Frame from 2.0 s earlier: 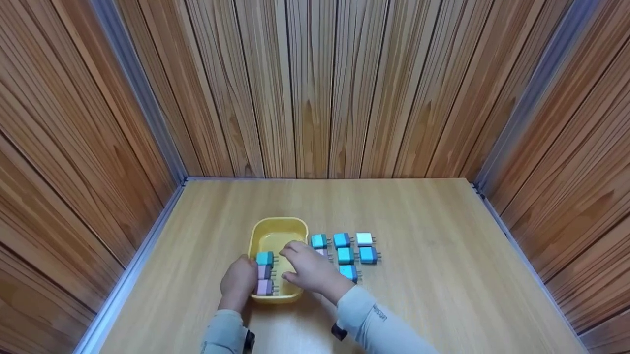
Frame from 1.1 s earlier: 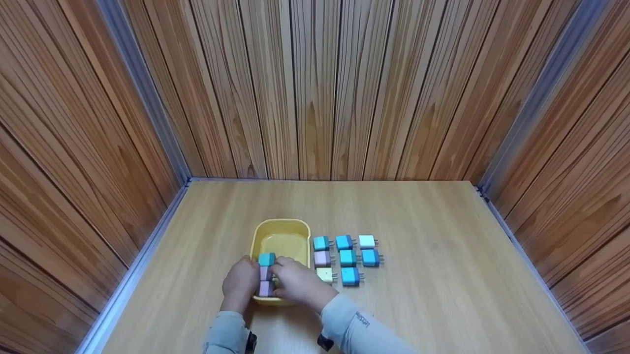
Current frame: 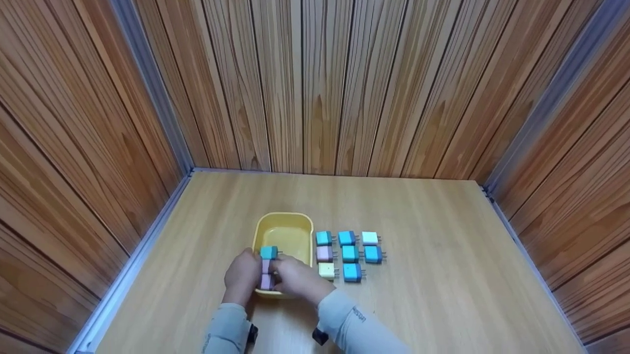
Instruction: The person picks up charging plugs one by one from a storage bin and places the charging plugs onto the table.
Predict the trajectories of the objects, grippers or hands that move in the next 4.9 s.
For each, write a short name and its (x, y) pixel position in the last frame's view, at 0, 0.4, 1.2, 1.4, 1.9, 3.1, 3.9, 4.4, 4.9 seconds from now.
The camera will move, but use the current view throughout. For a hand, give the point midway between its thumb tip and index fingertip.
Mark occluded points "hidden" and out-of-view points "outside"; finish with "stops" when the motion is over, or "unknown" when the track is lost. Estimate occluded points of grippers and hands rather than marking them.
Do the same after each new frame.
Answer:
pink charging plug: (267, 281) (266, 281) (266, 282) (267, 282) (273, 277) (292, 268) (321, 261) (335, 259) (345, 257)
right hand: (275, 279) (274, 282) (273, 282) (274, 282) (279, 279) (297, 271) (321, 262) (339, 258) (351, 258)

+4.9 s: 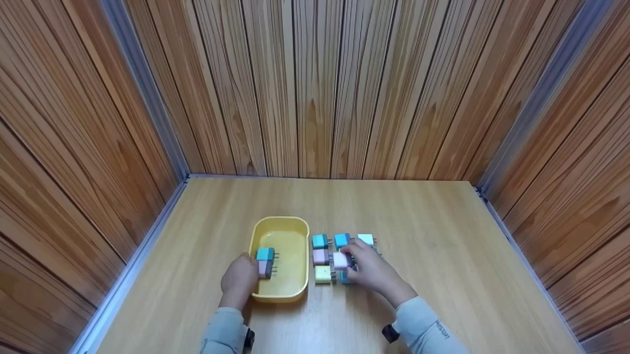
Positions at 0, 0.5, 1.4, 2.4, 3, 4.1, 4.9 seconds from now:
pink charging plug: (342, 260) (354, 262) (371, 268) (372, 273) (370, 273) hidden (373, 274)
right hand: (347, 260) (359, 261) (376, 267) (377, 271) (373, 269) (328, 253) (293, 259)

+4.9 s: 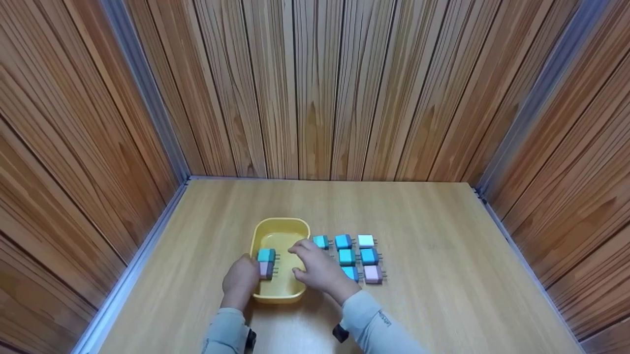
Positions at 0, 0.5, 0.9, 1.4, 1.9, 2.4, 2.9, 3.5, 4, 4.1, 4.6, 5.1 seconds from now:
pink charging plug: (266, 269) (266, 269) (266, 269) (266, 269) (264, 269) (263, 269) (263, 271) (266, 270) (278, 264) (280, 264) (288, 263) (300, 258)
right hand: (294, 260) (282, 263) (278, 264) (276, 269) (274, 269) (273, 271) (270, 270) (274, 271) (283, 265) (284, 265) (294, 265) (306, 259)

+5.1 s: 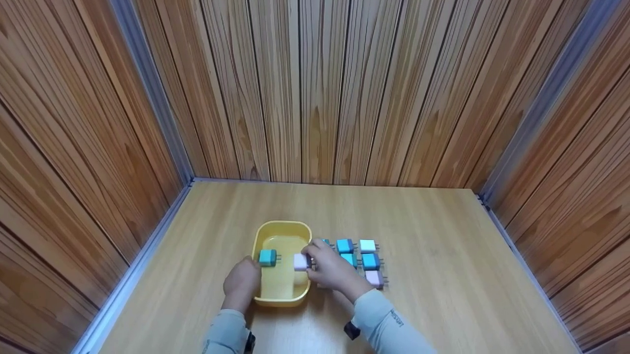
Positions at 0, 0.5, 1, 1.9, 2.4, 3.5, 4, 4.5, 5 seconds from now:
pink charging plug: (301, 262) (317, 259) (329, 258) (352, 258) (365, 256) (389, 258) stops
right hand: (307, 263) (321, 259) (333, 257) (356, 256) (370, 255) (396, 257) (399, 259) (399, 260) (391, 253)

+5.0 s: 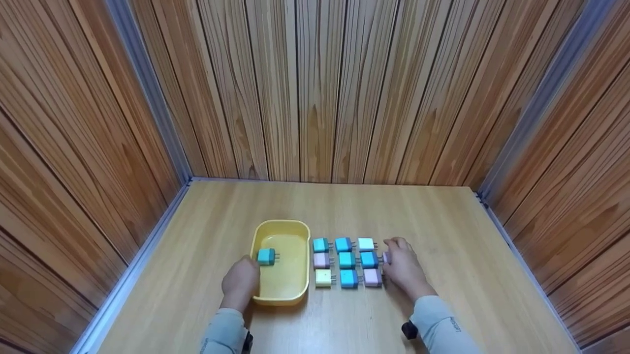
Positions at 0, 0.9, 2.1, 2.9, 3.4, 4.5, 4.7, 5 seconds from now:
teal charging plug: (266, 257) (266, 257) (266, 257) (266, 257) (265, 258) (271, 255) (275, 254) (280, 251)
right hand: (389, 251) (333, 243) (286, 254) (277, 254) (276, 257) (281, 253) (283, 253) (289, 251)

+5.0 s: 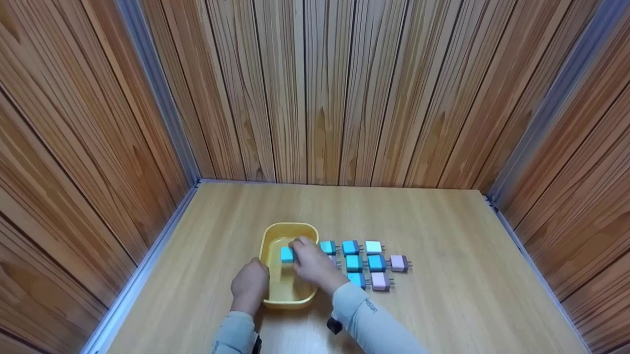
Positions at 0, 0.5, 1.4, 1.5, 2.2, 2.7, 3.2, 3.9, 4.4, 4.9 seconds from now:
teal charging plug: (287, 254) (299, 253) (318, 257) (320, 258) (337, 262) (348, 266) (361, 268) (385, 272) (398, 273) (403, 279)
right hand: (296, 254) (306, 252) (324, 255) (326, 256) (343, 260) (354, 265) (368, 267) (391, 270) (405, 272) (410, 276)

